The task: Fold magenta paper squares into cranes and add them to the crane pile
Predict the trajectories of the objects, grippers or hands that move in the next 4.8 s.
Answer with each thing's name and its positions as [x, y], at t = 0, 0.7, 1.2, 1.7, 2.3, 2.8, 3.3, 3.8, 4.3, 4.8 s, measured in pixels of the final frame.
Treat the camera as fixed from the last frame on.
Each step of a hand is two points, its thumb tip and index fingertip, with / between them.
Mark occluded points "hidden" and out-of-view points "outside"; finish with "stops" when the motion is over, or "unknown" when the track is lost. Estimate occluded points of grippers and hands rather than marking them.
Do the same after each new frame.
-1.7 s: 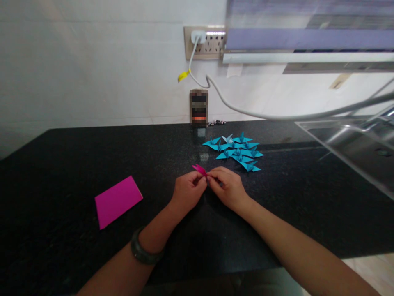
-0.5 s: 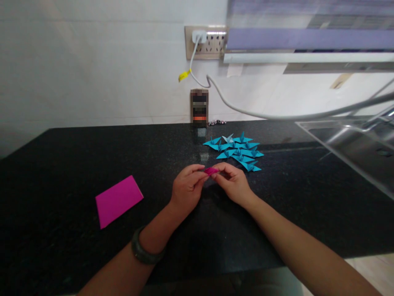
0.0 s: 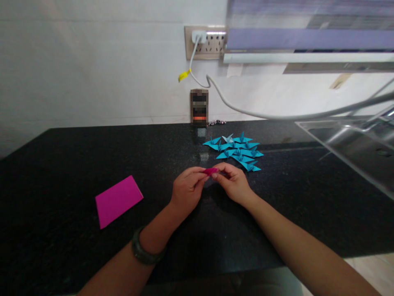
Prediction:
partly folded magenta paper crane: [209, 172] [209, 174] [207, 177] [207, 178] [208, 179] [208, 181] [209, 182] [210, 185] [210, 185] [213, 190]
left hand: [205, 177]/[210, 176] [207, 175]/[202, 169] [209, 176]/[209, 176] [206, 174]/[209, 178] [208, 178]/[210, 181] [212, 181]/[212, 180] [212, 183]/[210, 184] [214, 184]/[210, 186] [216, 186]/[213, 188] [217, 188]/[213, 192]
right hand: [213, 175]/[212, 173] [212, 174]/[214, 174] [209, 177]/[211, 178] [210, 176]/[211, 177] [209, 177]/[211, 176] [209, 177]/[210, 177] [209, 178]/[212, 181] [208, 179]/[212, 181] [212, 173]/[214, 178] [209, 182]/[214, 184]

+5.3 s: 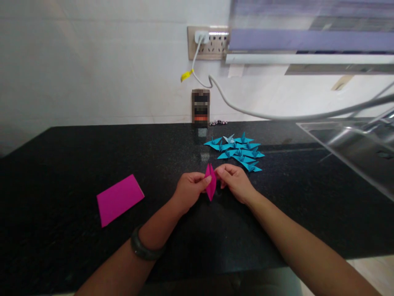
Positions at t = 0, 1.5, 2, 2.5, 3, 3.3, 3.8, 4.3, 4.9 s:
partly folded magenta paper crane: [211, 182] [209, 183] [209, 183] [206, 184] [211, 185] [212, 184] [209, 180] [207, 184] [205, 172]
left hand: [214, 178]/[214, 184] [209, 174]/[209, 180] [213, 180]/[213, 181] [210, 174]/[209, 179] [213, 177]/[213, 184] [213, 175]/[214, 185] [212, 175]/[213, 180] [208, 173]/[206, 179] [210, 172]/[209, 175]
right hand: [216, 170]/[215, 176] [214, 183]/[217, 174] [213, 182]/[215, 178] [212, 187]/[207, 183] [213, 179]/[215, 185] [213, 178]/[216, 183] [211, 177]/[213, 178] [208, 183]/[210, 184] [208, 184]/[206, 183]

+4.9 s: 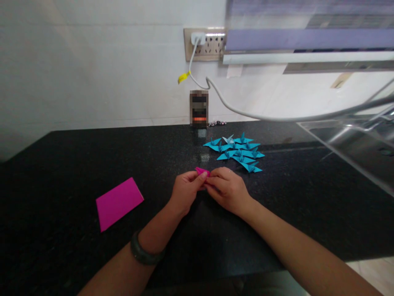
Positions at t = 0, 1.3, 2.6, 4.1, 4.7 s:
partly folded magenta paper crane: [204, 174] [208, 181] [207, 180] [207, 177] [211, 176]
left hand: [209, 174]/[209, 177] [212, 182]/[213, 183] [211, 175]/[211, 181] [207, 174]/[208, 182] [211, 178]/[208, 177]
right hand: [208, 186]/[205, 185] [208, 183]/[213, 184] [208, 181]/[214, 185] [210, 183]/[210, 180] [212, 179]/[215, 179]

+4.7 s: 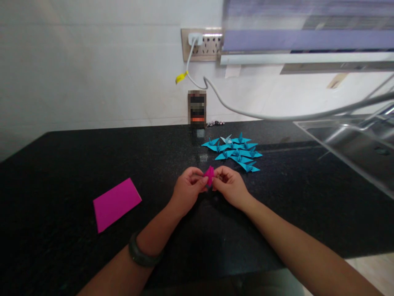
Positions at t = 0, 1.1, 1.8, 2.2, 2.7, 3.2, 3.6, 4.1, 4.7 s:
partly folded magenta paper crane: [209, 176] [211, 176] [211, 177] [211, 177] [207, 175] [203, 178] [203, 184] [208, 175] [208, 176]
left hand: [209, 178]/[206, 177] [204, 181]/[209, 181] [204, 182]/[209, 182] [204, 180]/[210, 182] [211, 180]/[206, 172] [207, 177]/[205, 188] [205, 175]/[203, 180] [212, 179]/[211, 178] [210, 183]/[207, 182]
right hand: [210, 179]/[213, 178] [215, 178]/[207, 172] [214, 179]/[212, 178] [214, 178]/[208, 174] [210, 178]/[212, 180] [205, 183]/[209, 185] [205, 188]/[209, 192] [208, 180]/[214, 187] [209, 178]/[211, 175]

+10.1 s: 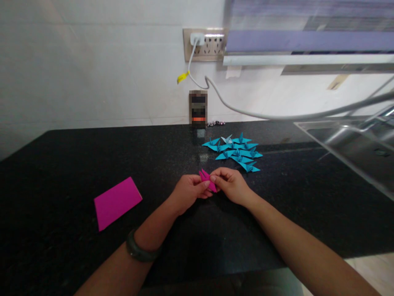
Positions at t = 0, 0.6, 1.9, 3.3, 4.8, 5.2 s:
left hand: [212, 183]/[214, 187] [207, 182]/[210, 186] [211, 178]/[210, 184] [211, 179]/[210, 183] [209, 177]/[205, 183] [204, 173]/[207, 178]

